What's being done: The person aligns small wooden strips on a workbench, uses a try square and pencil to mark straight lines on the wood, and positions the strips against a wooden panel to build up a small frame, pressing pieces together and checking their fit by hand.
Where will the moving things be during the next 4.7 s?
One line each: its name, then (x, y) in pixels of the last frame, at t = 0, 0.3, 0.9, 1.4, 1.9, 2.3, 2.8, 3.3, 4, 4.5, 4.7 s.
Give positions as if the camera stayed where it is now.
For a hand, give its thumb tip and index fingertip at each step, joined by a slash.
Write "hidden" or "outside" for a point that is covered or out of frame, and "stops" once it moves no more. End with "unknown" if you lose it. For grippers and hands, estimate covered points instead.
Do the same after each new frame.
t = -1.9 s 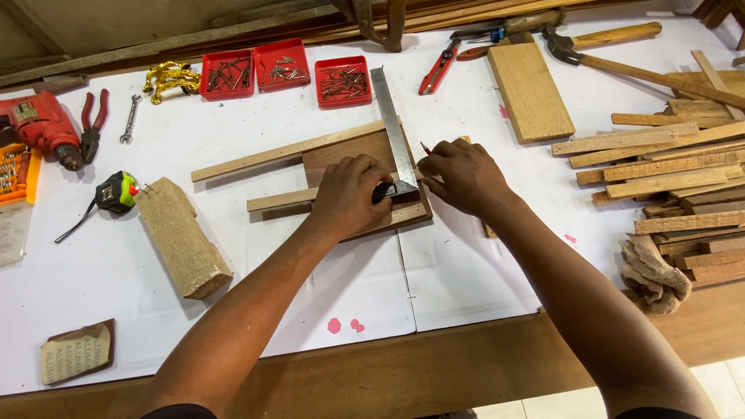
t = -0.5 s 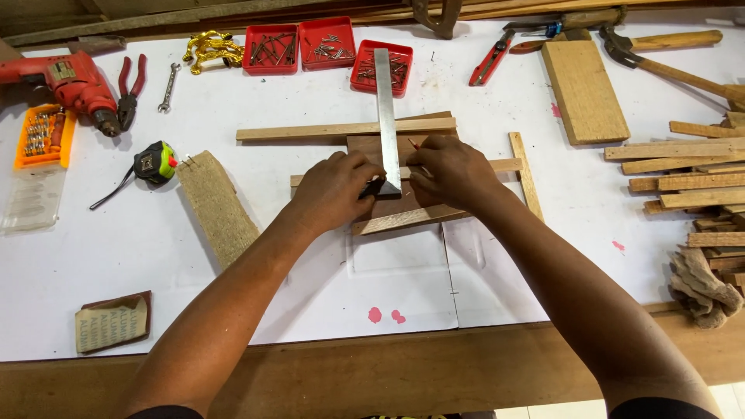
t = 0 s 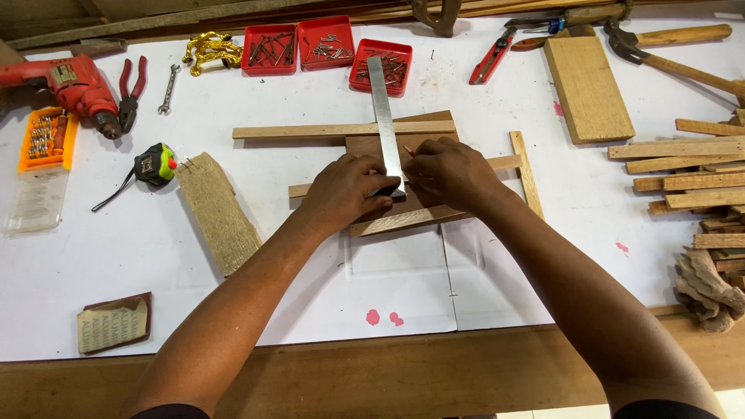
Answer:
metal try square: (388, 137) (389, 138) (388, 136) (388, 136) (388, 138) (386, 138) (387, 137) (386, 137) (389, 136) (399, 141) (367, 133)
red pencil: (410, 151) (416, 139) (422, 146) (418, 159) (420, 182) (420, 170) (425, 174) (427, 165) (415, 148) (448, 151) (444, 155)
long light wooden strip: (406, 177) (408, 176) (406, 177) (406, 177) (406, 177) (406, 177) (406, 177) (406, 177) (409, 173) (426, 180) (424, 185)
left hand: (391, 206)/(394, 183) (390, 206)/(394, 183) (391, 205)/(391, 184) (391, 205)/(392, 184) (391, 206)/(392, 185) (390, 205)/(392, 185) (391, 206)/(392, 184) (391, 205)/(392, 183) (396, 204)/(397, 184) (403, 211)/(408, 195) (375, 201)/(378, 185)
right hand: (414, 182)/(410, 170) (409, 177)/(408, 162) (414, 152)/(412, 147) (409, 163)/(410, 162) (412, 186)/(414, 183) (409, 175)/(408, 168) (412, 178)/(412, 175) (415, 168)/(413, 169) (417, 182)/(412, 166) (448, 185)/(442, 171) (437, 187)/(432, 156)

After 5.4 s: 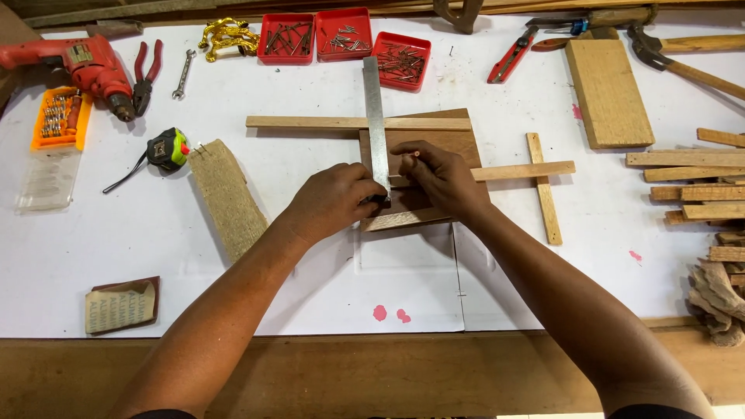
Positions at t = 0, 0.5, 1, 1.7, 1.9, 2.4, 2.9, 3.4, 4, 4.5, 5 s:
metal try square: (377, 140) (376, 139) (376, 139) (376, 139) (376, 139) (376, 138) (377, 137) (381, 142) (362, 156) stops
red pencil: (412, 159) (410, 156) (407, 160) (408, 164) (408, 162) (410, 152) (410, 156) (415, 147) (322, 184) (148, 252) (147, 252)
left hand: (375, 212)/(380, 198) (378, 207)/(383, 194) (379, 206)/(381, 193) (379, 205)/(382, 192) (378, 205)/(381, 192) (379, 205)/(382, 193) (381, 206)/(383, 192) (382, 207)/(385, 191) (322, 191)/(321, 186) (146, 253)/(141, 245) (148, 254)/(143, 247)
right hand: (403, 160)/(393, 153) (403, 158)/(396, 161) (401, 163)/(396, 165) (402, 168)/(398, 174) (402, 167)/(399, 172) (403, 155)/(396, 162) (404, 161)/(400, 169) (407, 151)/(409, 158) (335, 173)/(342, 172) (178, 249)/(180, 243) (160, 251)/(182, 242)

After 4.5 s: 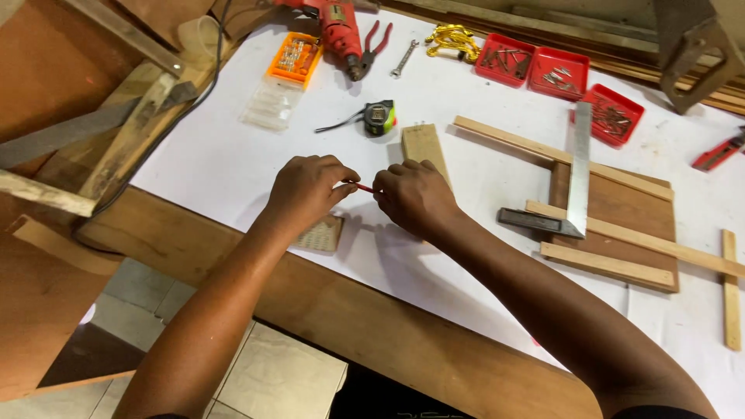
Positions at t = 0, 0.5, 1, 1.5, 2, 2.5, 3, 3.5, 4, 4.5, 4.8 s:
metal try square: (579, 186) (579, 186) (579, 186) (585, 173) (618, 172) (482, 114) (366, 75) (350, 96) (356, 97) (368, 92) (368, 92)
red pencil: (363, 187) (343, 188) (330, 195) stops
notched wooden block with nails: (426, 154) (426, 154) (426, 154) (426, 154) (426, 154) (426, 154) (426, 154) (426, 154) (426, 154) (426, 154) (416, 172)
left hand: (357, 188)/(353, 179) (339, 189)/(336, 182) (436, 181)/(440, 162) (554, 246)/(553, 217) (572, 232)/(584, 213) (441, 108)/(443, 93) (326, 84)/(318, 56) (320, 98)/(315, 82) (324, 107)/(322, 98) (398, 154)/(385, 127) (415, 187)/(388, 131)
right hand: (379, 194)/(382, 190) (349, 191)/(364, 190) (452, 186)/(444, 171) (569, 230)/(576, 212) (580, 221)/(588, 195) (522, 137)/(534, 101) (393, 83)/(383, 65) (378, 96)/(367, 86) (384, 98)/(370, 100) (420, 124)/(415, 107) (415, 176)/(428, 140)

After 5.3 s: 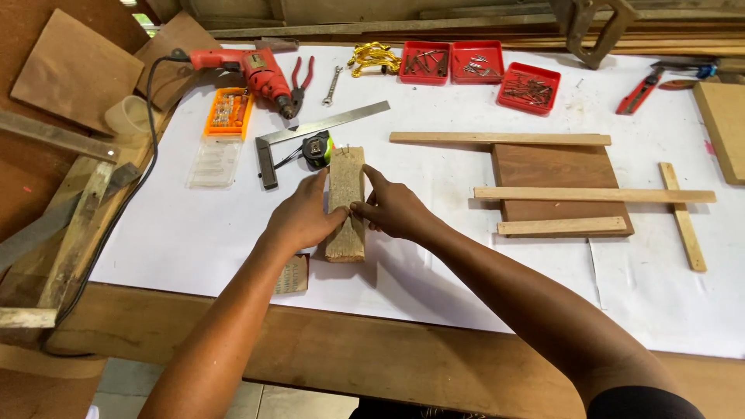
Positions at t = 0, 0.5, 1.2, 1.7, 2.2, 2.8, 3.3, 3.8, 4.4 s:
long light wooden strip: (594, 194) (594, 194) (594, 194) (594, 194) (594, 194) (594, 194) (553, 209) (519, 195) (506, 199)
long light wooden strip: (501, 139) (501, 139) (501, 139) (501, 139) (490, 140) (462, 147) (474, 144) stops
short light wooden strip: (561, 226) (561, 226) (643, 230) (635, 159) (582, 171) (558, 187) (577, 191) (547, 184) (534, 183)
left hand: (348, 215)/(331, 168) (485, 193)/(483, 162) (573, 229)/(571, 214) (574, 186)/(580, 168) (564, 153)/(569, 128) (533, 153)/(529, 148) (537, 212)/(534, 183) (512, 205)/(504, 182) (491, 206)/(494, 178)
right hand: (355, 208)/(370, 166) (498, 177)/(495, 162) (605, 207)/(602, 202) (589, 190)/(592, 178) (601, 168)/(616, 160) (566, 187)/(584, 177) (578, 192)/(585, 178) (536, 199)/(535, 187) (526, 206)/(529, 196)

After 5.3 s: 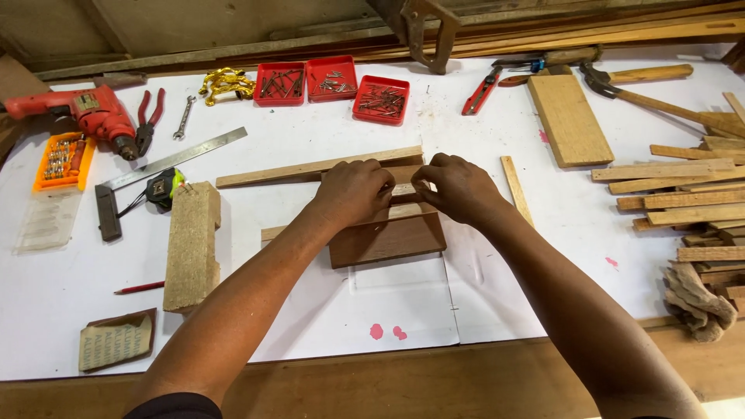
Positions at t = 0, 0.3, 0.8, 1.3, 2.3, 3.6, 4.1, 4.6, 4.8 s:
long light wooden strip: (398, 212) (398, 212) (393, 217) (325, 229) (347, 217) stops
long light wooden strip: (319, 166) (319, 166) (319, 166) (319, 166) (342, 145) (322, 172) stops
short light wooden strip: (398, 190) (416, 184) (392, 190) (392, 190) (392, 190) (392, 190) (408, 184) (415, 198) (425, 204)
left hand: (391, 194)/(388, 186) (395, 196)/(390, 188) (391, 221)/(385, 212) (362, 225)/(354, 214) (400, 184)/(409, 175) (404, 208)/(395, 189) (397, 191)/(392, 183) (423, 173)/(411, 138) (425, 178)/(410, 151)
right hand: (417, 190)/(419, 184) (442, 192)/(439, 180) (426, 219)/(429, 209) (400, 223)/(401, 205) (418, 190)/(424, 178) (423, 185)/(425, 176) (418, 195)/(421, 188) (426, 182)/(428, 171) (428, 182)/(433, 168)

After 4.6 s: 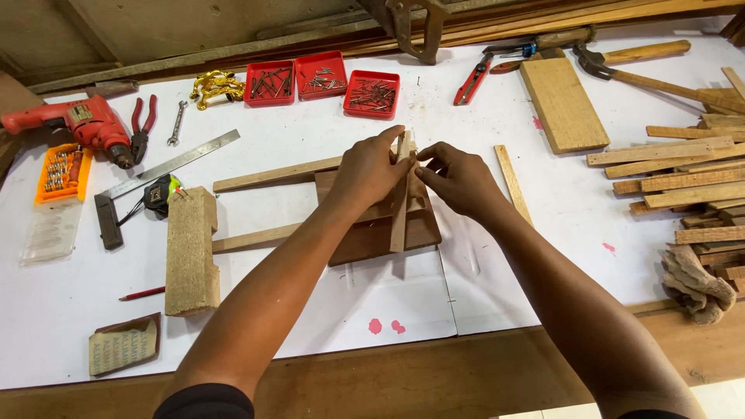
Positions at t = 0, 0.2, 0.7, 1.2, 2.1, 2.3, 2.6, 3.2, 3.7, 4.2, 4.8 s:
short light wooden strip: (402, 192) (414, 197) (418, 186) (426, 175) (425, 180) (446, 185) stops
long-handled claw hammer: (663, 86) (663, 86) (663, 86) (663, 86) (663, 86) (663, 86) (663, 86) (663, 86) (663, 86) (684, 113) (692, 117)
left hand: (415, 164)/(402, 128) (418, 169)/(402, 141) (406, 155)/(408, 140) (403, 152)/(406, 140) (400, 155)/(400, 137) (423, 162)/(431, 134) (490, 171)/(506, 141) (584, 175)/(603, 150) (609, 95)/(632, 68) (577, 60)/(590, 32) (577, 64)/(587, 43)
right hand: (418, 173)/(421, 162) (421, 173)/(426, 158) (405, 193)/(418, 161) (413, 185)/(421, 155) (411, 184)/(423, 149) (433, 180)/(442, 146) (504, 183)/(515, 147) (604, 183)/(620, 157) (630, 92)/(640, 65) (596, 56)/(599, 40) (590, 62)/(601, 59)

